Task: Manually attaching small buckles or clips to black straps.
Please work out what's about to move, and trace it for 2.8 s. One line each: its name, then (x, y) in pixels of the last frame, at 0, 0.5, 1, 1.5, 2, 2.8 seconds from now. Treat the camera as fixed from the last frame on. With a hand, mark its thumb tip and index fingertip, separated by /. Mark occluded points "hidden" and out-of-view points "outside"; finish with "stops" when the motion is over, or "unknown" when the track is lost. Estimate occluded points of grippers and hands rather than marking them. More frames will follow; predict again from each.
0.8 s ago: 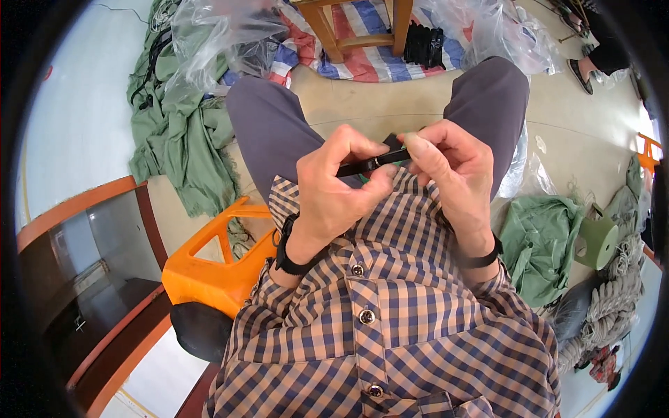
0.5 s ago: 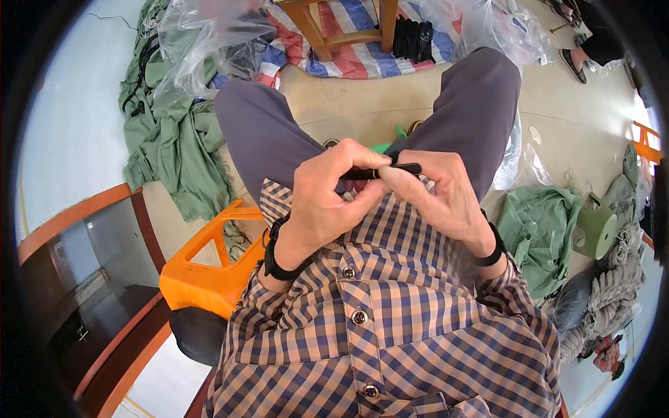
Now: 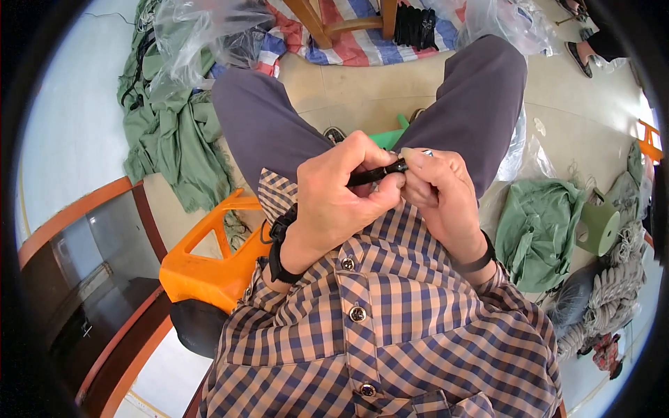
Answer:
black strap with small metal buckle: (380, 172) (375, 170) (364, 160) (361, 169) (360, 173) (376, 175)
left hand: (393, 174)/(381, 161) (386, 173)/(374, 158) (360, 157)/(356, 149) (345, 152)/(371, 150) (343, 161)/(375, 151) (352, 151)/(381, 165)
right hand: (421, 151)/(427, 197) (413, 150)/(421, 193) (417, 134)/(408, 128) (362, 138)/(355, 138) (379, 115)/(361, 135) (416, 153)/(392, 131)

